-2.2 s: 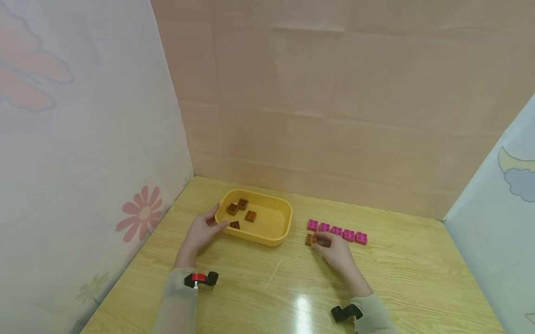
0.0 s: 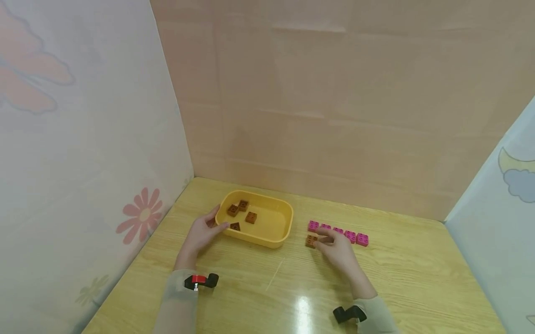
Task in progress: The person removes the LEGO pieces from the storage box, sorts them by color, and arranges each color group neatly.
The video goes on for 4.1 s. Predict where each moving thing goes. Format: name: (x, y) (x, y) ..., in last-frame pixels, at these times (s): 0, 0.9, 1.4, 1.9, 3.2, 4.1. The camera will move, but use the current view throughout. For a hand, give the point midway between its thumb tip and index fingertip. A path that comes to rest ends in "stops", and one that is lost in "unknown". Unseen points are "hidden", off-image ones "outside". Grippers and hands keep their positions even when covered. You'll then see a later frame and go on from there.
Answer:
right hand: (320, 239) (268, 217) (255, 218) stops

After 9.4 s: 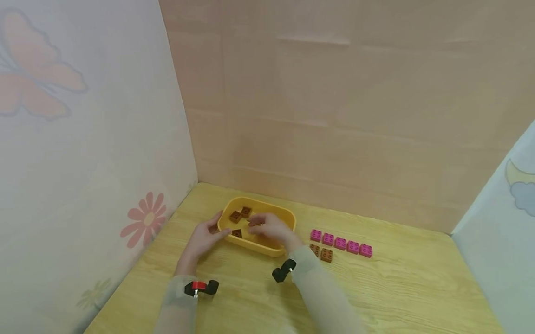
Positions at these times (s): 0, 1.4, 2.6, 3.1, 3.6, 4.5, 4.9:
brown LEGO brick: (237, 233) (237, 232) (238, 228) (255, 216) (295, 214) (345, 257) (342, 258)
right hand: (251, 228) (241, 235) (242, 228) (257, 212) (296, 214) (348, 260) (345, 262)

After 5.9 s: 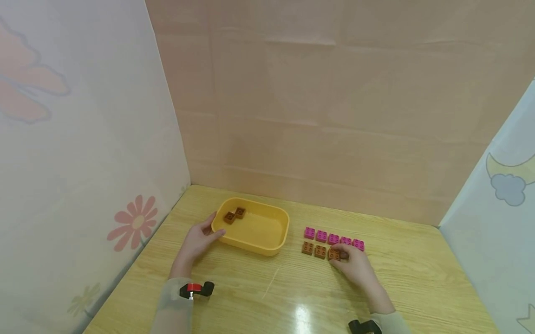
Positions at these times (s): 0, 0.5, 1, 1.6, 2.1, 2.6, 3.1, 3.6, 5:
right hand: (337, 258) (337, 257) (337, 257) (337, 257) (335, 244) (272, 216) (247, 212) (243, 215) (243, 217)

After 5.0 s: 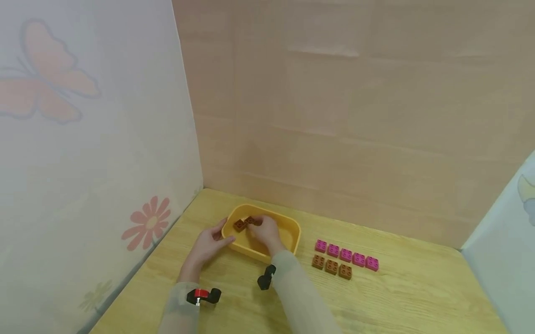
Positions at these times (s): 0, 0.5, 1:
brown LEGO brick: (250, 221) (265, 217) (317, 232)
right hand: (253, 224) (270, 217) (321, 226)

